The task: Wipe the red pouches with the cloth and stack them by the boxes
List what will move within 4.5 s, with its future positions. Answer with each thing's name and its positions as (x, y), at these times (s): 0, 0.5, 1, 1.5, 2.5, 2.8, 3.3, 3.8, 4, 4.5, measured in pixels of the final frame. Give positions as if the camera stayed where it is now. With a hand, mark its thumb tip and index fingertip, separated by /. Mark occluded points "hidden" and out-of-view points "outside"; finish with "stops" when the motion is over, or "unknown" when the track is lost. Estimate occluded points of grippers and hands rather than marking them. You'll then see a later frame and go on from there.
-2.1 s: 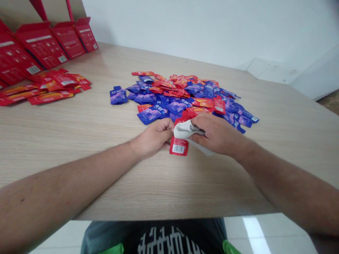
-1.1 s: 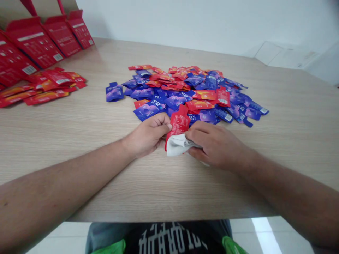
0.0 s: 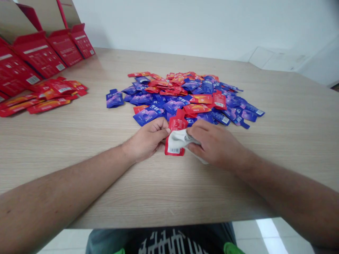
white cloth: (180, 139) (184, 132) (185, 130) (187, 128) (182, 139) (181, 141) (192, 122) (183, 134) (188, 127) (188, 128)
red pouch: (176, 134) (176, 140) (176, 144) (177, 145) (176, 149) (175, 151) (177, 143) (176, 148) (177, 145) (176, 144)
left hand: (175, 132)/(167, 132) (176, 135)/(169, 134) (177, 137)/(170, 138) stops
right hand: (188, 144)/(187, 139) (189, 140)/(190, 135) (190, 135)/(194, 132) (191, 135)/(196, 132) (190, 138)/(194, 136) (190, 141)/(193, 137) (192, 132)/(198, 130) (190, 137)/(195, 133) (191, 135)/(196, 132) (190, 137)/(193, 133)

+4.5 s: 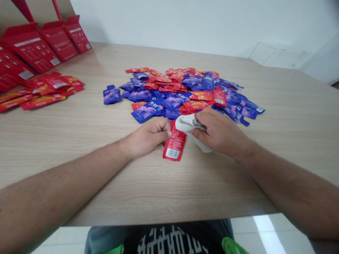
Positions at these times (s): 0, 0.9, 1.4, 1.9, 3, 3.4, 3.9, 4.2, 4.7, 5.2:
white cloth: (187, 125) (173, 157) (184, 131) (179, 148) (175, 148) (174, 148) (175, 146) (174, 147) (176, 142) (187, 125)
red pouch: (175, 141) (175, 134) (174, 135) (175, 132) (177, 132) (177, 131) (177, 129) (176, 130) (176, 133) (175, 146)
left hand: (176, 135)/(169, 137) (175, 131)/(168, 131) (174, 130)/(167, 130) (173, 130)/(166, 129) (176, 133)/(169, 132) (175, 134)/(169, 133) (176, 133)/(169, 133) (175, 132)/(168, 132) (176, 135)/(169, 135) (176, 138)/(170, 140)
right hand: (189, 135)/(192, 131) (186, 150)/(185, 147) (188, 142)/(190, 137) (189, 145)/(190, 142) (186, 146)/(187, 142) (186, 148)/(186, 144) (185, 150)/(185, 146) (184, 152)/(184, 149) (186, 144)/(186, 140) (189, 133)/(195, 131)

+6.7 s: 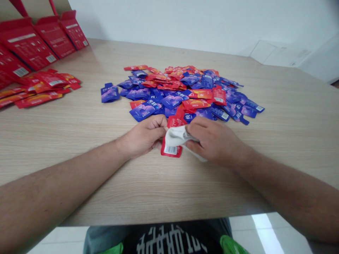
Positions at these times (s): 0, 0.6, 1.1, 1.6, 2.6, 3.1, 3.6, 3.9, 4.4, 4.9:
white cloth: (177, 136) (174, 147) (177, 138) (179, 134) (173, 146) (178, 135) (183, 127) (184, 124) (169, 157) (185, 124)
red pouch: (173, 138) (175, 132) (174, 133) (172, 144) (176, 130) (173, 138) (173, 144) (174, 143) (173, 133) (173, 139)
right hand: (184, 142)/(186, 137) (185, 144)/(186, 140) (184, 147)/(184, 142) (186, 140)/(188, 135) (184, 146)/(186, 143) (184, 143)/(187, 138) (186, 133)/(194, 131) (187, 135)/(192, 132) (182, 154)/(183, 149) (186, 136)/(190, 131)

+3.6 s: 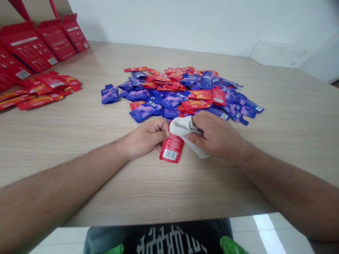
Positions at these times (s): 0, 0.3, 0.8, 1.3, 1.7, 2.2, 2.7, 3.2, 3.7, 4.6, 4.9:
white cloth: (182, 127) (184, 124) (169, 157) (184, 124) (181, 130) (173, 144) (181, 128) (172, 147) (183, 125) (184, 123) (171, 152)
red pouch: (172, 144) (173, 143) (172, 133) (172, 139) (172, 147) (174, 130) (172, 140) (174, 130) (172, 141) (173, 141) (174, 132)
right hand: (186, 133)/(193, 130) (186, 135)/(192, 132) (182, 154)/(183, 149) (185, 136)/(190, 131) (187, 134)/(192, 131) (183, 147)/(184, 142) (184, 140)/(186, 135) (184, 144)/(185, 139) (186, 136)/(188, 132) (186, 134)/(191, 130) (182, 151)/(183, 147)

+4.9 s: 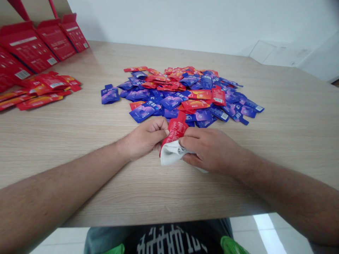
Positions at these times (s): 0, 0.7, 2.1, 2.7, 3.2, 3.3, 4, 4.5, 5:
white cloth: (172, 152) (174, 145) (175, 143) (184, 125) (171, 152) (174, 143) (173, 147) (184, 123) (196, 117)
red pouch: (174, 133) (174, 131) (174, 132) (173, 140) (173, 132) (173, 132) (174, 132) (172, 140) (173, 144)
right hand: (182, 152)/(183, 147) (184, 145)/(186, 141) (184, 143)/(188, 139) (186, 136)/(189, 132) (183, 148)/(185, 143) (184, 144)/(186, 139) (184, 144)/(186, 140) (186, 135)/(190, 131) (194, 117)/(199, 116)

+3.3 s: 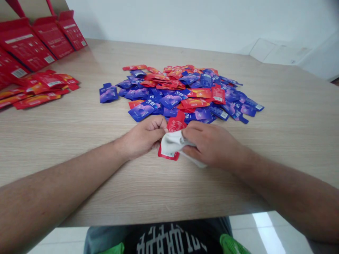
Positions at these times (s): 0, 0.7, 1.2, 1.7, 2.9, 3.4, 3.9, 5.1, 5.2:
white cloth: (173, 143) (173, 146) (184, 123) (196, 117) (190, 126) (188, 127) (189, 127) (209, 107) (206, 115)
red pouch: (173, 131) (174, 131) (172, 139) (172, 143) (31, 93) stops
red pouch: (135, 104) (135, 104) (135, 104) (135, 104) (135, 104) (139, 104) (135, 110) (171, 111) (174, 117)
left hand: (172, 133)/(166, 133) (173, 134)/(166, 133) (173, 133)/(165, 134) (172, 136)/(166, 136) (96, 104)/(98, 103) (139, 107)/(136, 105) (133, 108)/(129, 109) (169, 118)/(163, 118) (172, 122)/(168, 121)
right hand: (183, 143)/(186, 138) (184, 143)/(186, 139) (186, 135)/(190, 130) (193, 116)/(199, 115) (188, 125)/(192, 124) (187, 125)/(190, 123) (186, 126)/(190, 124) (206, 100)/(202, 98) (200, 107)/(196, 105)

